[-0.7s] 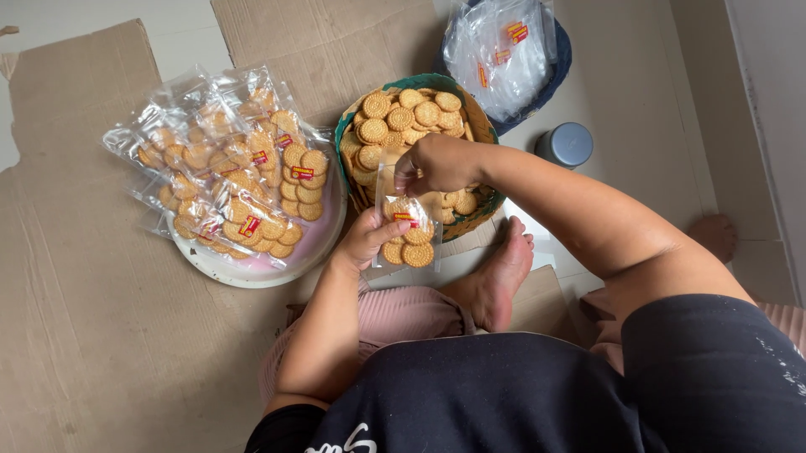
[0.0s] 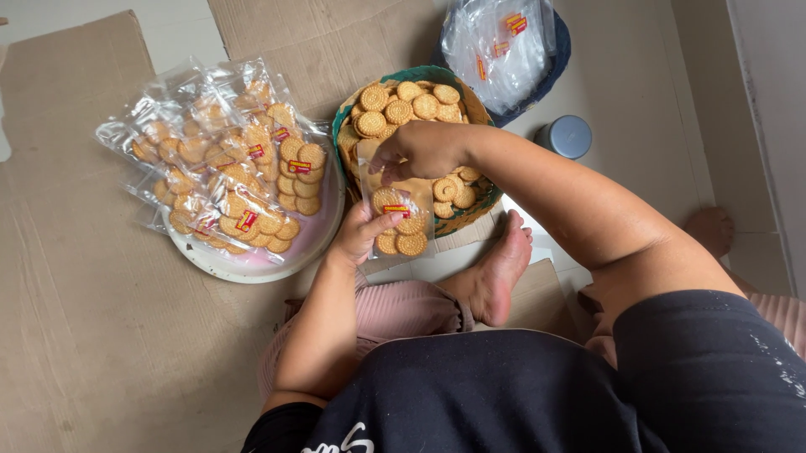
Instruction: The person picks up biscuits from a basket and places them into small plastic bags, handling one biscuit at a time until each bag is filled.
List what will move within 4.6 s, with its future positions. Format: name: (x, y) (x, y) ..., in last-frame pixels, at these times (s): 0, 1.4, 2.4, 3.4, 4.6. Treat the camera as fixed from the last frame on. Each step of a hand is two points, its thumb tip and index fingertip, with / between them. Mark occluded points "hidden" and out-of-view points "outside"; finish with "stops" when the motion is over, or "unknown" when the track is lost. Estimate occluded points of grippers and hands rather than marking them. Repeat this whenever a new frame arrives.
clear plastic bag with red label: (398, 210) (382, 184) (398, 198) stops
round golden biscuit: (387, 201) (370, 183) (386, 194) stops
round golden biscuit: hidden (471, 129) (410, 123) (409, 176) (412, 192)
left hand: (401, 218)/(402, 196) (385, 200)/(381, 168) (400, 214)/(400, 183) (404, 214)/(399, 196) (402, 212)/(399, 187)
right hand: (391, 181)/(378, 175) (476, 135)/(474, 127) (412, 124)/(415, 99) (409, 176)/(402, 162) (412, 178)/(407, 176)

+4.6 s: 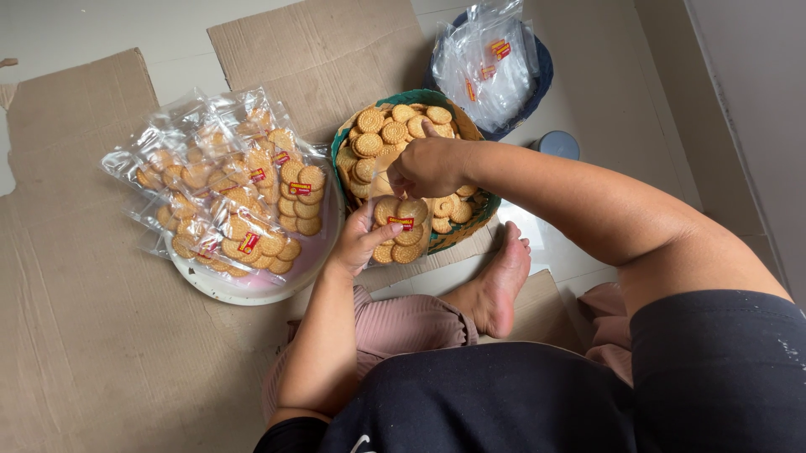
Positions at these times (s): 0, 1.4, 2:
left hand: (403, 230)/(399, 205) (387, 218)/(384, 196) (390, 221)/(385, 193)
right hand: (411, 196)/(407, 195) (452, 208)/(454, 197) (460, 174)/(465, 164)

